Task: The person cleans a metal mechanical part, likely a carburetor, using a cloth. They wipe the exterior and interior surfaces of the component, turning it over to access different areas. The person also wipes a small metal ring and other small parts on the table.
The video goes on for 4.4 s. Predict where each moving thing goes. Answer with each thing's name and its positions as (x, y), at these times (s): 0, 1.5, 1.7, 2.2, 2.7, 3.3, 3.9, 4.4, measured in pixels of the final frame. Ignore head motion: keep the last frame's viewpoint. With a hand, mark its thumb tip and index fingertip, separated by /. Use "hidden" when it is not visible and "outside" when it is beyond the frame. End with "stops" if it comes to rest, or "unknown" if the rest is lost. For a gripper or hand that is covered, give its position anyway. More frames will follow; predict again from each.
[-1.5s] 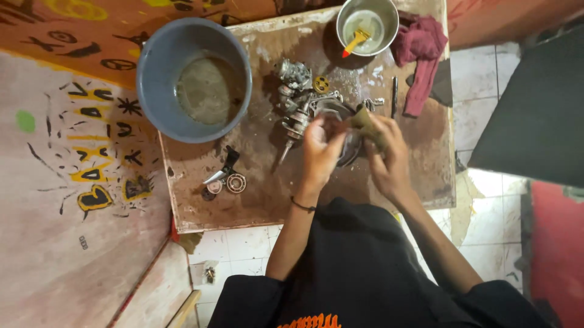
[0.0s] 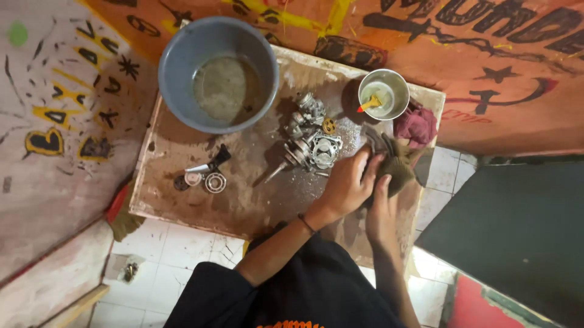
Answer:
curved metal brake shoe: (378, 149) (351, 162) (368, 162) (390, 167) (414, 164) (409, 163) (413, 166) (412, 168)
olive green cloth: (396, 173) (396, 184) (369, 175) (382, 176) (371, 188) (377, 165) (380, 175) (383, 180)
left hand: (378, 156)/(373, 157) (333, 143)/(352, 162) (355, 152)/(354, 164) (377, 169)/(380, 152) (346, 202)/(353, 181) (344, 157)/(353, 153) (363, 184)/(369, 175) (377, 190)/(376, 180)
right hand: (389, 172)/(391, 158) (425, 181)/(413, 171) (401, 179)/(374, 160) (401, 164)/(382, 164) (421, 172)/(415, 158) (412, 174)/(412, 159) (417, 175)/(416, 161) (421, 174)/(418, 164)

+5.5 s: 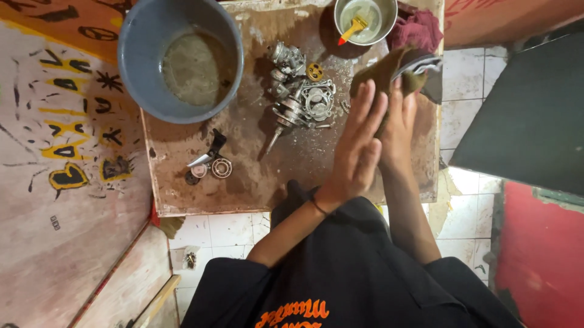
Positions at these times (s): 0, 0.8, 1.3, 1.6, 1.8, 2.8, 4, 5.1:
curved metal brake shoe: (406, 73) (388, 77) (385, 75) (377, 90) (376, 97) (438, 78) (380, 116) (342, 112)
olive green cloth: (383, 77) (382, 79) (392, 85) (374, 109) (376, 107) (395, 111) (396, 125) (398, 114)
left hand: (368, 137)/(370, 95) (367, 123)/(374, 77) (369, 126)/(358, 72) (349, 118)/(346, 53) (338, 115)/(332, 54) (364, 165)/(372, 153) (368, 123)/(377, 95) (312, 106)/(351, 93)
right hand: (392, 96)/(388, 79) (374, 106)/(372, 89) (381, 101)/(376, 90) (368, 112)/(362, 111) (370, 117)/(363, 107) (464, 68)/(423, 78) (409, 126)/(399, 119) (414, 115)/(402, 105)

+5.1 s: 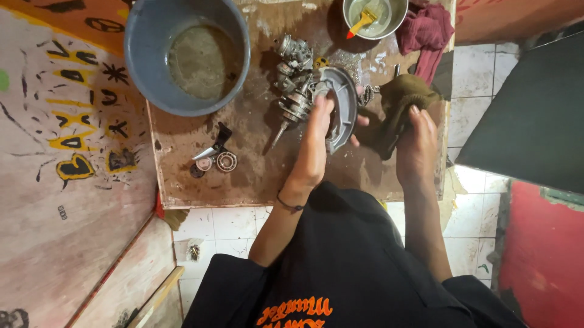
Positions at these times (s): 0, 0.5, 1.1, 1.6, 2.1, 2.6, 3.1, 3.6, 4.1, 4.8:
curved metal brake shoe: (342, 105) (344, 102) (352, 99) (360, 95) (351, 91) (354, 89) (371, 92) (381, 98) (369, 96) (352, 92)
olive green cloth: (400, 108) (373, 137) (365, 144) (352, 178) (356, 169) (376, 137) (398, 120) (405, 118) (387, 118) (395, 104)
left hand: (312, 98)/(352, 85) (349, 106)/(335, 96) (355, 115)/(343, 117) (358, 105)/(352, 105) (355, 95)/(356, 102) (361, 97)/(359, 101) (378, 122)/(378, 123) (387, 131)/(384, 121) (368, 129)/(360, 124) (349, 103)/(353, 78)
right hand: (416, 108)/(404, 98) (382, 139)/(376, 121) (371, 135)/(371, 127) (366, 157)/(361, 152) (367, 150)/(368, 146) (371, 139)/(372, 130) (403, 123)/(397, 122) (406, 106)/(417, 91) (385, 109)/(398, 107) (400, 108)/(411, 85)

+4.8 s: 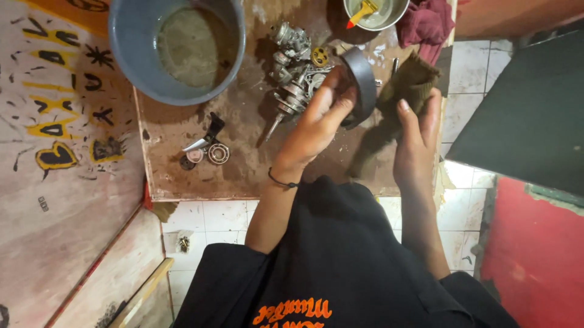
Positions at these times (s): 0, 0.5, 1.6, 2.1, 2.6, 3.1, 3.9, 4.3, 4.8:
curved metal brake shoe: (360, 86) (286, 82) (229, 138) stops
olive green cloth: (401, 100) (333, 145) (386, 152) (388, 156) (406, 129) (410, 69) (400, 89) (403, 88) (413, 96)
thin black gasket ring: hidden hidden hidden hidden (328, 69) (359, 89) (368, 94) (373, 97) (379, 89)
left hand: (355, 97)/(360, 71) (304, 76)/(314, 71) (286, 119)/(283, 108) (316, 98)/(321, 92) (331, 61)/(330, 63) (361, 68)/(363, 66) (386, 76)/(397, 38) (402, 60)/(388, 60) (393, 39)/(377, 36)
right hand: (407, 105)/(419, 82) (347, 154)/(338, 137) (395, 151)/(399, 146) (396, 154)/(399, 151) (425, 123)/(417, 131) (437, 73)/(430, 61) (418, 77)/(415, 79) (422, 85)/(415, 85) (443, 75)/(435, 82)

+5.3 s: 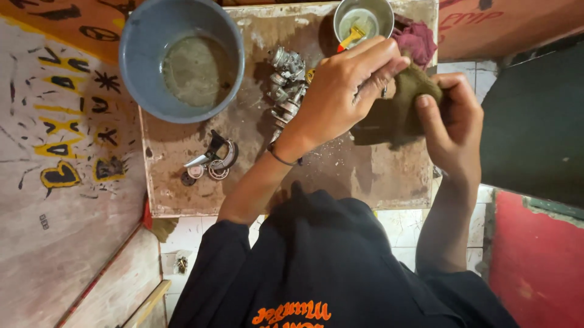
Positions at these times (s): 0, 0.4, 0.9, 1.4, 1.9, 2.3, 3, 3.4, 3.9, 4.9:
olive green cloth: (400, 109) (487, 93) (448, 116) (364, 106) (381, 117) (358, 114) (347, 86) (323, 130) (349, 159) (316, 102)
thin black gasket ring: (376, 96) (383, 95) (348, 89) (348, 57) (354, 55) (328, 88) (317, 88) (302, 84) (311, 96) (331, 129)
left hand: (392, 73)/(394, 61) (364, 55)/(369, 73) (298, 56)/(310, 91) (317, 54)/(332, 85) (314, 65)/(347, 81) (253, 92)/(320, 31) (292, 90)/(322, 39) (271, 93)/(290, 34) (287, 108)/(301, 34) (274, 80)/(343, 42)
right hand: (425, 94)/(428, 94) (533, 80)/(518, 84) (530, 95)/(518, 95) (377, 85)/(381, 73) (427, 85)/(388, 81) (360, 103)/(358, 112) (366, 90)/(363, 77) (338, 142)/(333, 124) (379, 137)/(377, 130) (334, 122)/(324, 108)

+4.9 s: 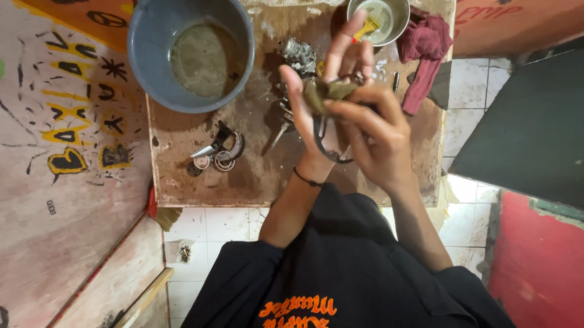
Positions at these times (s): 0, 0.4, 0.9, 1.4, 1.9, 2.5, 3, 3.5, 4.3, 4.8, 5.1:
olive green cloth: (328, 95) (340, 146) (373, 104) (360, 103) (331, 149) (364, 131) (381, 116) (364, 115) (385, 111) (402, 103) (403, 107)
thin black gasket ring: (342, 123) (325, 109) (338, 118) (340, 121) (345, 117) (349, 124) (382, 90) (373, 65) (373, 65) (385, 87) (386, 86)
left hand: (286, 70)/(360, 32) (245, 65)/(330, 31) (294, 80)/(361, 29) (290, 59)/(363, 18) (249, 70)/(328, 11) (333, 102)/(349, 40) (347, 103)/(365, 105) (342, 83)/(360, 84) (364, 99)/(363, 102) (379, 115)/(374, 120) (382, 115)/(377, 118)
right hand: (346, 115)/(337, 101) (333, 176)/(319, 165) (377, 106)/(382, 90) (375, 107)/(374, 91) (334, 172)/(323, 157) (380, 121)/(375, 117) (423, 94)/(400, 87) (353, 136)/(353, 126) (387, 119)/(384, 118) (410, 103)/(408, 95) (403, 105)/(401, 101)

